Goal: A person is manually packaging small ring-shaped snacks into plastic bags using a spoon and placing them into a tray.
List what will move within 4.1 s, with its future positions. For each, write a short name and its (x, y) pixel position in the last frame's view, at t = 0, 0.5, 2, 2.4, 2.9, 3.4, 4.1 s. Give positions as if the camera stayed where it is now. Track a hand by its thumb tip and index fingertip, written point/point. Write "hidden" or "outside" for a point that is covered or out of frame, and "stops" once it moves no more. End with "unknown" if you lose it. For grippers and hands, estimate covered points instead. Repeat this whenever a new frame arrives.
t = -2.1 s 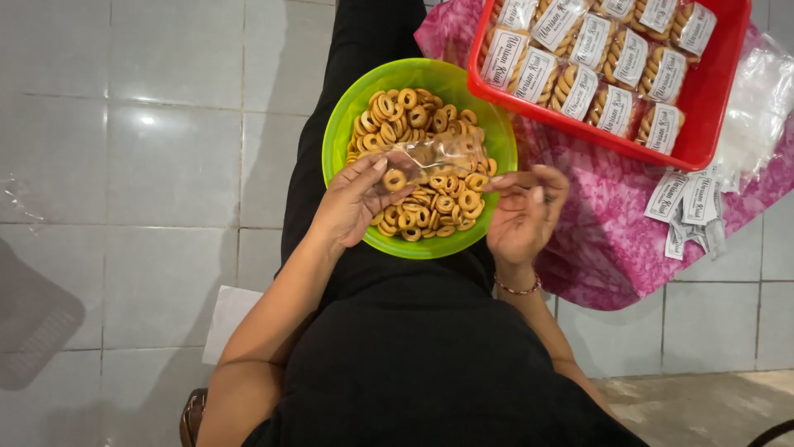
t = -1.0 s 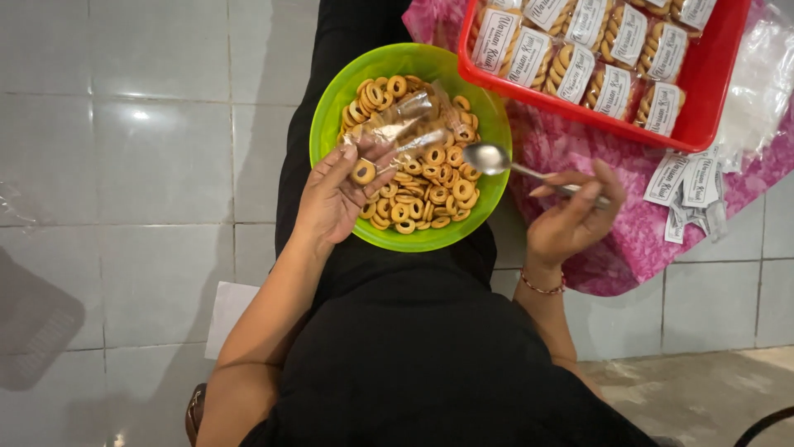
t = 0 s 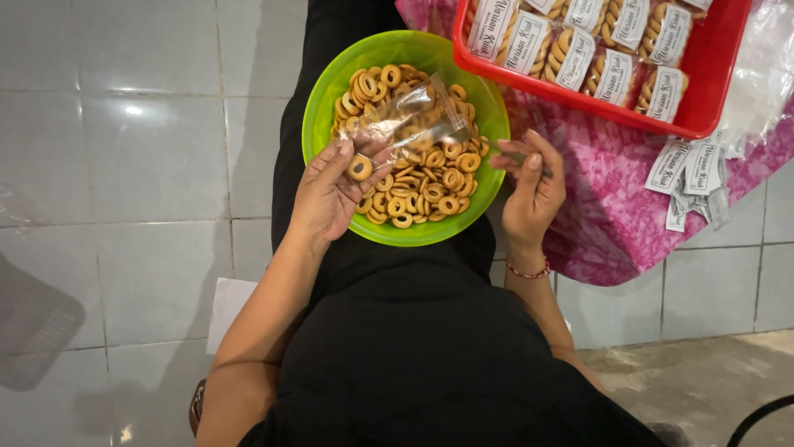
metal spoon: (491, 147) (471, 142) (532, 146) (471, 144) (478, 149) (477, 152) (475, 157)
small clear plastic bag: (403, 129) (402, 127) (409, 133) (410, 143) (418, 152) (424, 157) (420, 160)
ring-shaped snack: (359, 168) (360, 168) (365, 172) (369, 174) (374, 178) (378, 182) (384, 188)
ring-shaped snack: hidden hidden (485, 122) (394, 151) (390, 160) (385, 162) (368, 167)
left hand: (344, 143)/(358, 142) (344, 145)/(354, 145) (353, 149)/(363, 146) (359, 151)/(370, 147) (367, 157)/(382, 149) (386, 179)/(393, 153) (388, 178)/(398, 149)
right hand: (538, 158)/(530, 132) (515, 166)/(512, 137) (613, 168)/(614, 146) (535, 173)/(528, 149) (556, 170)/(546, 147) (552, 169)/(540, 150) (547, 172)/(533, 155)

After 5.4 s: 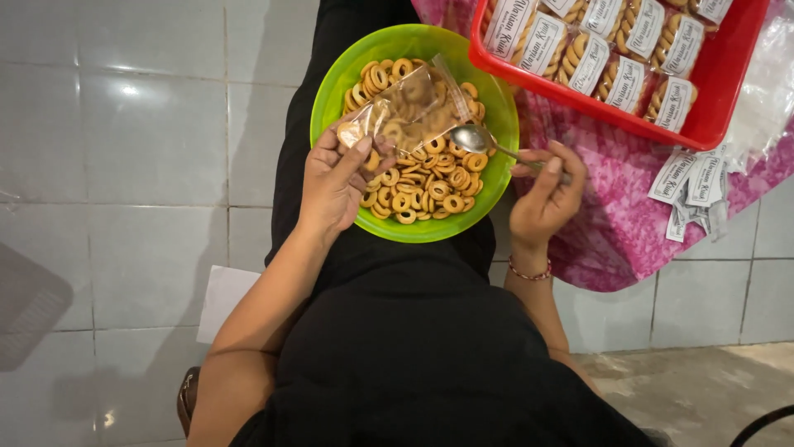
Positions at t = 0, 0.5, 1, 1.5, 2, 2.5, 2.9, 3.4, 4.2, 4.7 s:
metal spoon: (502, 150) (483, 150) (484, 147) (573, 144) (516, 144) (472, 156) (480, 146) (482, 155) (544, 156) (493, 154)
small clear plastic bag: (403, 114) (409, 115) (412, 115) (418, 124) (415, 138) (424, 140) (427, 133) (426, 140) (407, 118) (413, 118)
ring-shaped snack: (350, 133) (353, 136) (357, 134) (362, 138) (371, 145) (370, 142) (372, 136) (378, 141) (355, 133) (358, 134)
ring-shaped snack: hidden (430, 141) (425, 142) (514, 118) (457, 131) (401, 158) (403, 152) (399, 161) (380, 151) (383, 152)
left hand: (365, 141)/(361, 114) (360, 137)/(364, 120) (361, 137)/(368, 121) (367, 144)/(377, 124) (377, 145)/(383, 128) (371, 144)/(382, 124) (373, 142)/(384, 121) (380, 148)/(389, 129) (360, 138)/(365, 119) (362, 141)/(367, 121)
right hand: (561, 160)/(556, 143) (530, 153)/(521, 137) (541, 139)/(530, 126) (656, 155)/(657, 140) (602, 147)/(598, 128) (533, 185)/(524, 162) (550, 179)/(541, 157) (550, 183)/(539, 162) (628, 179)/(627, 155) (526, 162)/(520, 143)

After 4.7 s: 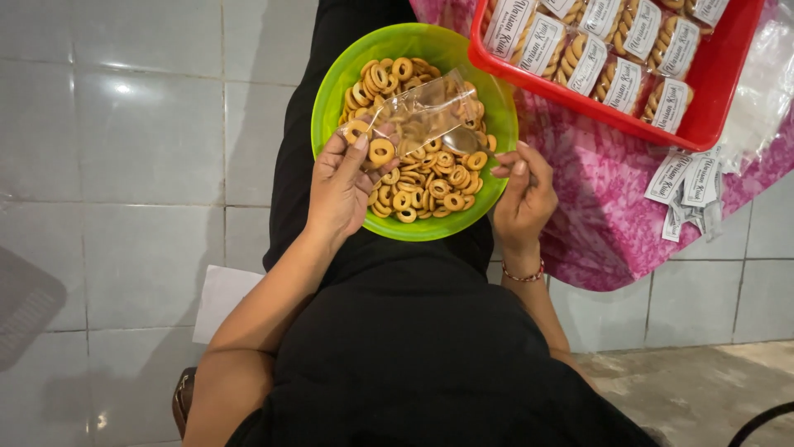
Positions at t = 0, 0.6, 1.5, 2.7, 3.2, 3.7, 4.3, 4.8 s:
metal spoon: (491, 154) (484, 153) (484, 174) (494, 168) (554, 138) (478, 149) (429, 157) (464, 130)
small clear plastic bag: (413, 117) (413, 117) (411, 119) (412, 119) (417, 131) (438, 151) (423, 153) (434, 131)
ring-shaped snack: (357, 132) (357, 131) (357, 132) (358, 133) (367, 138) (384, 149) (385, 166) (381, 163)
ring-shaped snack: (381, 150) (381, 150) (380, 152) (381, 152) (389, 158) hidden hidden (411, 173)
ring-shaped snack: hidden hidden hidden (433, 165) (476, 110) (409, 149) (413, 159) (402, 152)
left hand: (361, 139)/(367, 118) (361, 138)/(368, 119) (360, 138)/(367, 123) (362, 139)/(369, 121) (371, 148)/(381, 129) (404, 170)/(396, 129) (412, 183)/(411, 157) (408, 186)/(410, 170)
right hand: (524, 163)/(519, 144) (532, 151)/(523, 134) (542, 173)/(534, 155) (560, 154)/(552, 143) (633, 135)/(634, 121) (528, 130)/(522, 108) (445, 157)/(439, 123) (561, 151)/(549, 112)

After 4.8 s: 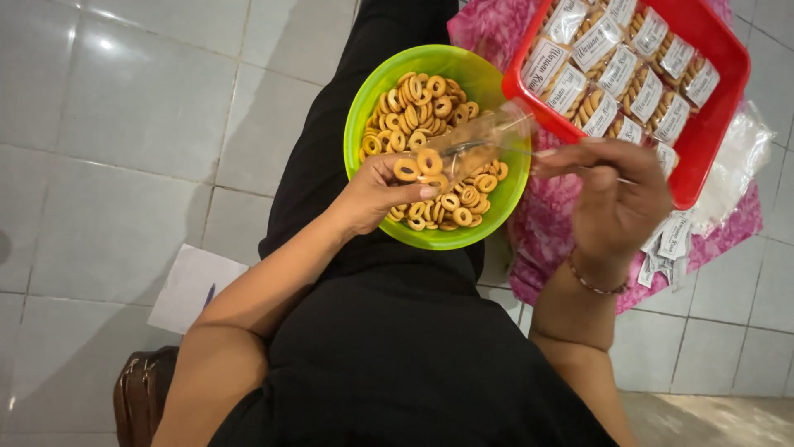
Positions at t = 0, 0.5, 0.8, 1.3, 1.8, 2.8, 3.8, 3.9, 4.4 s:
metal spoon: (509, 148) (514, 150) (515, 152) (522, 162) (507, 168) (503, 172) (511, 174) (511, 175) (583, 175)
small clear plastic bag: (462, 147) (461, 144) (462, 145) (470, 154) (467, 157) (468, 163) (464, 168) (463, 167) (444, 136)
ring-shaped snack: (406, 169) (406, 169) (408, 170) (410, 166) (412, 153) (413, 156) (414, 160) (413, 159) (391, 143)
ring-shaped snack: (433, 183) (432, 181) (433, 182) (438, 179) (433, 176) (433, 179) (436, 183) (434, 183) (418, 165)
ring-shaped snack: (428, 161) (425, 158) (425, 160) (425, 164) (427, 151) (428, 156) (431, 159) (429, 159) (406, 141)
left hand: (428, 194)/(432, 180) (429, 193)/(435, 172) (430, 195)/(438, 175) (432, 189)/(433, 167) (425, 166)/(433, 165) (425, 172)/(430, 164) (433, 172)/(438, 167) (429, 171)/(435, 167) (407, 161)/(417, 147)
right hand: (598, 178)/(588, 144) (603, 175)/(597, 153) (606, 178)/(596, 158) (618, 183)/(601, 163) (597, 200)/(580, 185) (591, 212)/(571, 201) (595, 217)/(575, 201) (596, 218)/(575, 201) (666, 224)/(660, 200)

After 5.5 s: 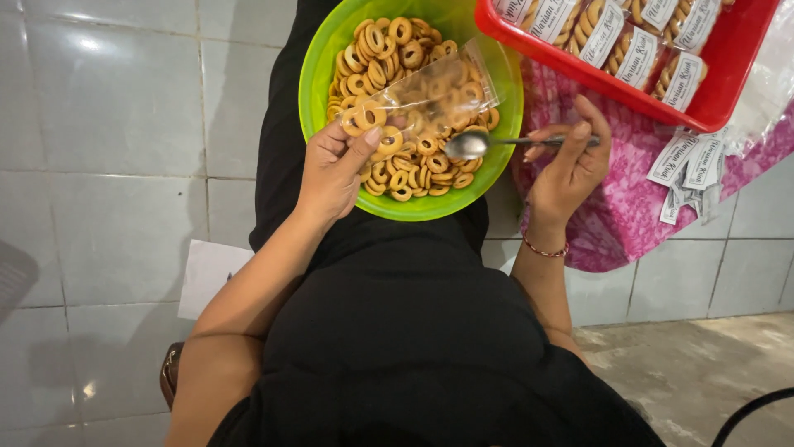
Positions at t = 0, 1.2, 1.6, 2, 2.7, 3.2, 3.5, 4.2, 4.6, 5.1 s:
metal spoon: (515, 142) (488, 149) (460, 160) (483, 149) (479, 152) (564, 147) (595, 133) (503, 146) stops
small clear plastic bag: (419, 99) (419, 102) (420, 102) (419, 101) (420, 100) (420, 105) (422, 117) (433, 139) stops
ring-shaped snack: (355, 122) (354, 124) (354, 125) (354, 124) (355, 123) (356, 126) (363, 131) (371, 144) stops
ring-shaped snack: (370, 115) (370, 116) (370, 117) (371, 118) (371, 117) (373, 119) (379, 125) (387, 140) stops
ring-shaped snack: hidden hidden hidden hidden (419, 159) (496, 132) (510, 103) (421, 153) (418, 158) (413, 157)
left hand: (378, 128)/(384, 112) (378, 135)/(385, 118) (378, 134)/(385, 117) (379, 134)/(386, 120) (380, 135)/(387, 118) (377, 140)/(388, 123) (382, 149)/(391, 132) (393, 155)/(399, 141) (393, 158)/(396, 147) (395, 158)/(398, 150)
right hand: (589, 129)/(584, 100) (555, 140)/(547, 116) (520, 159)/(509, 136) (544, 152)/(536, 127) (540, 137)/(529, 120) (668, 141)/(655, 123) (709, 149)/(705, 119) (594, 200)/(542, 161) (613, 187)/(606, 151) (607, 187)/(596, 153)

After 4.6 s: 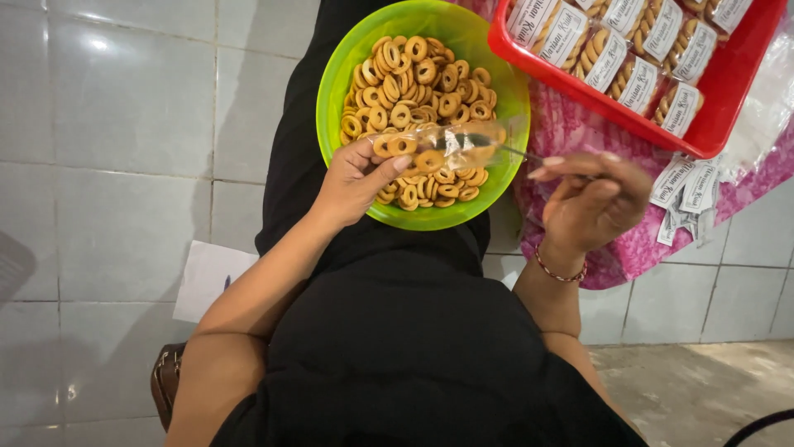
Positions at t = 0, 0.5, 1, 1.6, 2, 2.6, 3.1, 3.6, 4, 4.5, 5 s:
metal spoon: (515, 151) (512, 152) (606, 148) (541, 128) (533, 128) (560, 144) (608, 137) (498, 143) (489, 131) (500, 125) (514, 125)
small clear plastic bag: (447, 145) (447, 144) (444, 137) (445, 135) (445, 135) (441, 130) (443, 132) (449, 141) (448, 121) stops
ring-shaped snack: hidden hidden hidden hidden hidden (492, 149) (514, 121) (422, 143) stops
left hand: (405, 161)/(408, 151) (406, 161)/(409, 153) (397, 159)/(402, 146) (399, 156)/(404, 146) (399, 156)/(404, 144) (396, 156)/(402, 142) (401, 156)/(407, 143) (406, 160)/(407, 139) (413, 172)/(419, 138) (416, 171)/(422, 149) (414, 164)/(417, 141)
right hand: (618, 195)/(612, 161) (613, 196)/(602, 162) (688, 194)/(711, 163) (613, 122)/(625, 95) (585, 98)/(590, 80) (648, 117)/(655, 93) (724, 141)/(746, 100) (547, 121)/(564, 79) (563, 161)/(566, 106) (624, 105)/(626, 69) (651, 123)/(643, 87)

